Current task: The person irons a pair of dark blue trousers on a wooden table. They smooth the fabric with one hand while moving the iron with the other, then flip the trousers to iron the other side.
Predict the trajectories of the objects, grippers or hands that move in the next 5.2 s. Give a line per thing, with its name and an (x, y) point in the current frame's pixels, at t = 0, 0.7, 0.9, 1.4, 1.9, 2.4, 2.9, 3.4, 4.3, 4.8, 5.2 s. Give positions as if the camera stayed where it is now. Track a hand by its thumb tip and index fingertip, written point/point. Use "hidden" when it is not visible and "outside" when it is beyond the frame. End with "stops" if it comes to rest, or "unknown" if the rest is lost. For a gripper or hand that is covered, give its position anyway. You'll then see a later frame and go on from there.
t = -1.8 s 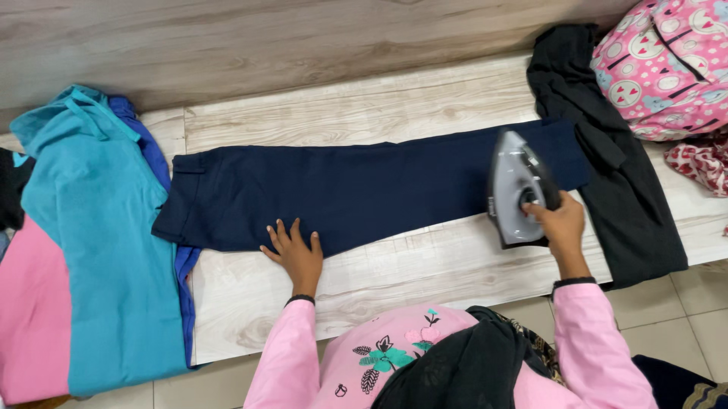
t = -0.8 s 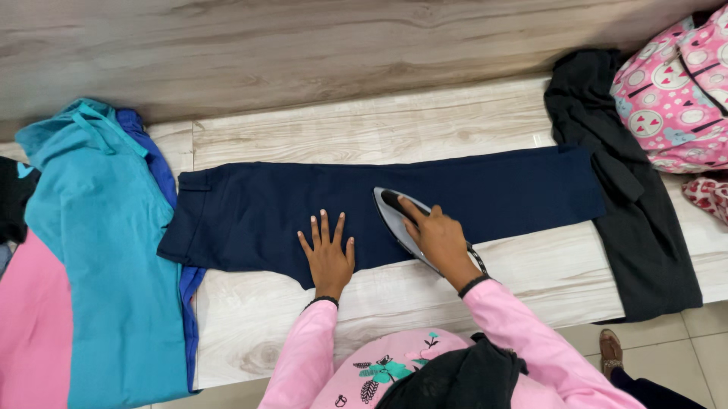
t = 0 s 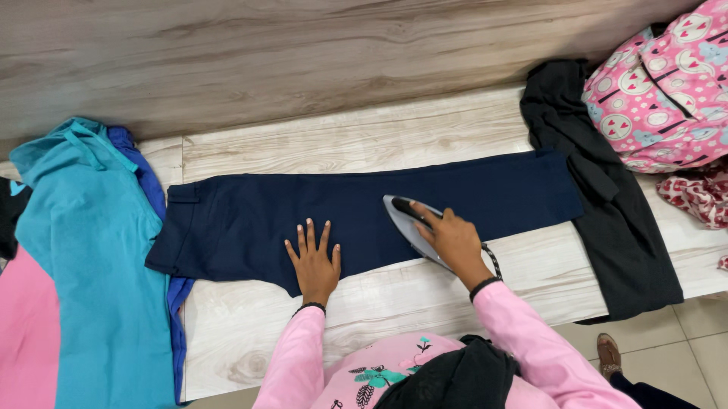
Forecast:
grey and black clothes iron: (417, 227) (439, 226) (447, 211) (461, 228) (485, 225) (506, 206) (459, 232) (530, 208) (573, 228) (581, 221) (466, 244)
left hand: (338, 245)/(327, 222) (335, 251)/(325, 228) (333, 250)/(323, 227) (407, 239)/(393, 212) (402, 242)/(390, 215) (403, 242)/(391, 215) (396, 245)/(384, 217) (392, 247)/(380, 219) (391, 248)/(378, 221) (392, 246)/(380, 219) (382, 243)/(368, 218)
right hand: (417, 226)/(415, 202) (438, 225)/(440, 200) (446, 205)/(449, 181) (458, 223)/(461, 197) (488, 220)/(490, 194) (508, 199)/(514, 174) (458, 235)/(457, 209) (534, 200)/(546, 175) (581, 220)/(598, 198) (584, 211)/(606, 194) (461, 244)/(470, 219)

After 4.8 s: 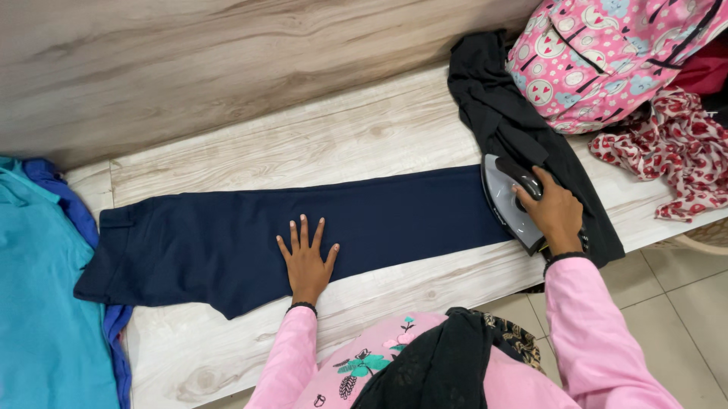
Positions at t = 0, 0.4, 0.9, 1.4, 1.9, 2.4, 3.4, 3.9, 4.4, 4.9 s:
grey and black clothes iron: (513, 199) (403, 235) (444, 214) (443, 252) (347, 267) (393, 247) (302, 256) (264, 230) (285, 211) (357, 211)
left hand: (336, 246)/(321, 220) (326, 244)/(308, 220) (297, 279)/(282, 255) (259, 299)/(240, 279) (244, 296)/(230, 278) (233, 298)/(217, 284) (241, 299)/(219, 284) (235, 300)/(218, 284) stops
right hand: (513, 190)/(532, 170) (399, 236)/(406, 210) (439, 206)/(457, 189) (436, 258)/(447, 237) (343, 278)/(351, 254) (385, 253)/(398, 231) (295, 263)/(307, 242) (255, 232)/(267, 209) (274, 204)/(300, 196) (350, 198)/(374, 194)

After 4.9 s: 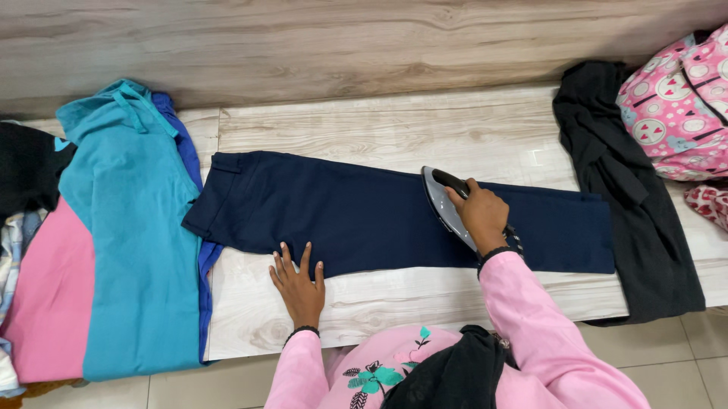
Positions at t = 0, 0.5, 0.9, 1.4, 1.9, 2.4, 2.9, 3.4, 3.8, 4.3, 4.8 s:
grey and black clothes iron: (449, 203) (417, 243) (458, 241) (442, 230) (510, 225) (564, 233) (518, 253) (592, 256) (592, 249) stops
left hand: (320, 261)/(308, 244) (320, 262)/(309, 245) (333, 244)/(324, 231) (399, 228)/(394, 203) (398, 230)/(392, 204) (398, 233)/(393, 207) (380, 235)/(374, 209) (436, 236)/(432, 217) (524, 278)/(515, 253) (534, 276)/(536, 270) (502, 268)/(503, 249)
right hand: (447, 190)/(469, 191) (410, 239)/(427, 227) (455, 233)/(476, 230) (445, 226)/(445, 201) (515, 216)/(527, 195) (568, 218)/(580, 204) (520, 244)/(529, 221) (599, 245)/(614, 229) (599, 235)/(614, 215) (601, 239)/(617, 222) (597, 239)/(613, 222)

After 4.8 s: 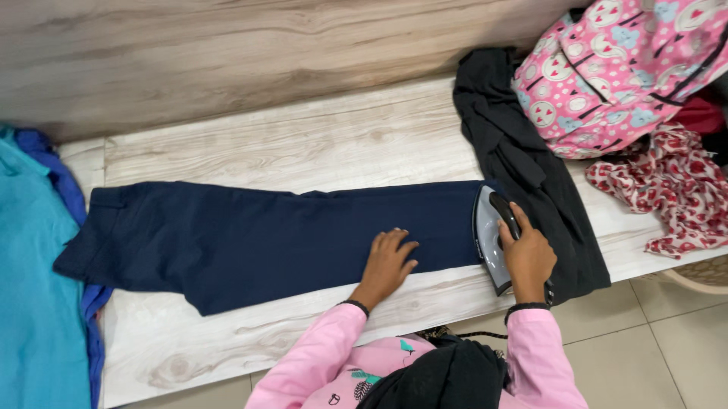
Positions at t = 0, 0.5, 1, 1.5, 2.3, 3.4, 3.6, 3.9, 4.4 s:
grey and black clothes iron: (497, 233) (426, 229) (300, 246) (264, 218) (159, 264) (163, 224) (163, 218) (187, 205) (219, 202)
dark blue trousers: (279, 244) (309, 234) (322, 224) stops
left hand: (416, 262)/(416, 243) (363, 251)/(347, 222) (234, 249)/(240, 243) (163, 260)/(119, 256) (128, 262)/(127, 260) (124, 258)/(115, 261) (126, 258)/(124, 266) stops
right hand: (500, 222)/(514, 203) (426, 223)/(442, 198) (297, 246)/(302, 216) (257, 213)/(264, 187) (154, 266)/(155, 235) (158, 231)/(164, 202) (160, 222)/(161, 193) (180, 201)/(188, 174) (208, 195)/(222, 171)

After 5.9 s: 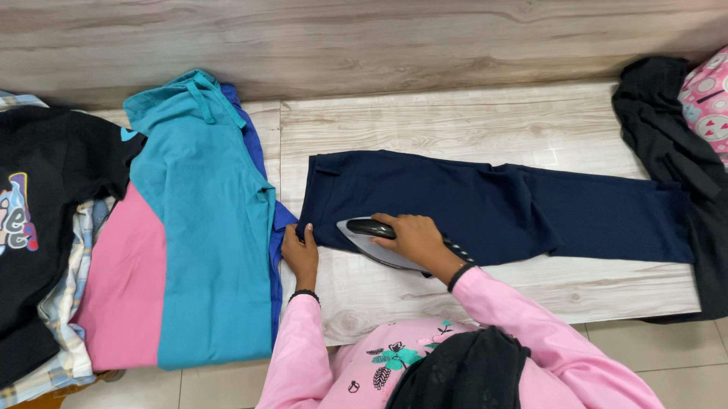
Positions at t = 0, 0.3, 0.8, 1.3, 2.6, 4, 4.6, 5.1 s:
grey and black clothes iron: (379, 241) (453, 253) (384, 261) (470, 245) (455, 204) (446, 228) (606, 239) (572, 242)
dark blue trousers: (480, 212) (480, 212) (480, 212) (472, 213) (446, 218) (466, 227) stops
left hand: (310, 224)/(302, 230) (311, 224)/(303, 229) (311, 223)/(300, 229) (317, 218)/(295, 217) (283, 219)/(273, 230) (394, 242)/(387, 215) (393, 239)/(388, 214) (480, 242)/(469, 213)
right hand: (374, 242)/(375, 216) (446, 252)/(449, 227) (381, 271)/(379, 245) (465, 240)/(477, 219) (455, 195)/(467, 172) (441, 232)/(450, 205) (607, 227)/(624, 217) (571, 236)/(586, 216)

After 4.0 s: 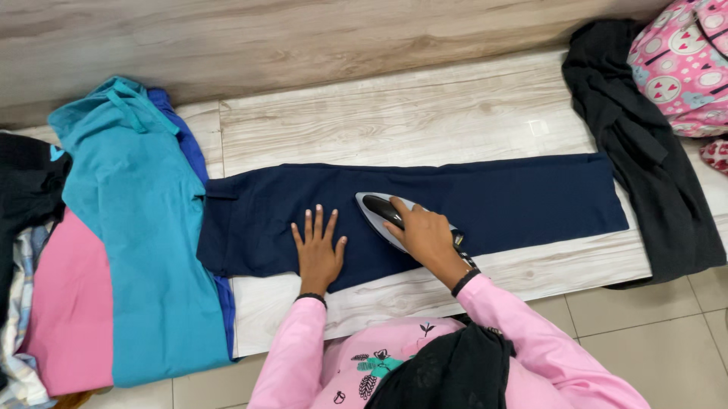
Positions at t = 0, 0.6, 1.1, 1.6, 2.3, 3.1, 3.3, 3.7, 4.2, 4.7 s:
grey and black clothes iron: (390, 219) (552, 215) (519, 221) (625, 216) (624, 215) (516, 213) (457, 225) (434, 193) (461, 203) (470, 214)
left hand: (345, 237)/(335, 210) (344, 234)/(337, 209) (432, 228)/(419, 199) (423, 223)/(409, 196) (572, 244)/(569, 240) (299, 238)/(276, 238) (404, 225)/(392, 204) (410, 236)/(400, 211) (409, 235)/(399, 210) (439, 220)/(434, 194)
right hand: (385, 225)/(393, 195) (551, 203)/(568, 191) (518, 215)/(532, 193) (626, 205)/(649, 193) (627, 204)/(650, 195) (518, 207)/(530, 186) (458, 222)/(462, 191) (433, 182)/(435, 156) (462, 194)/(466, 167) (468, 204)/(472, 178)

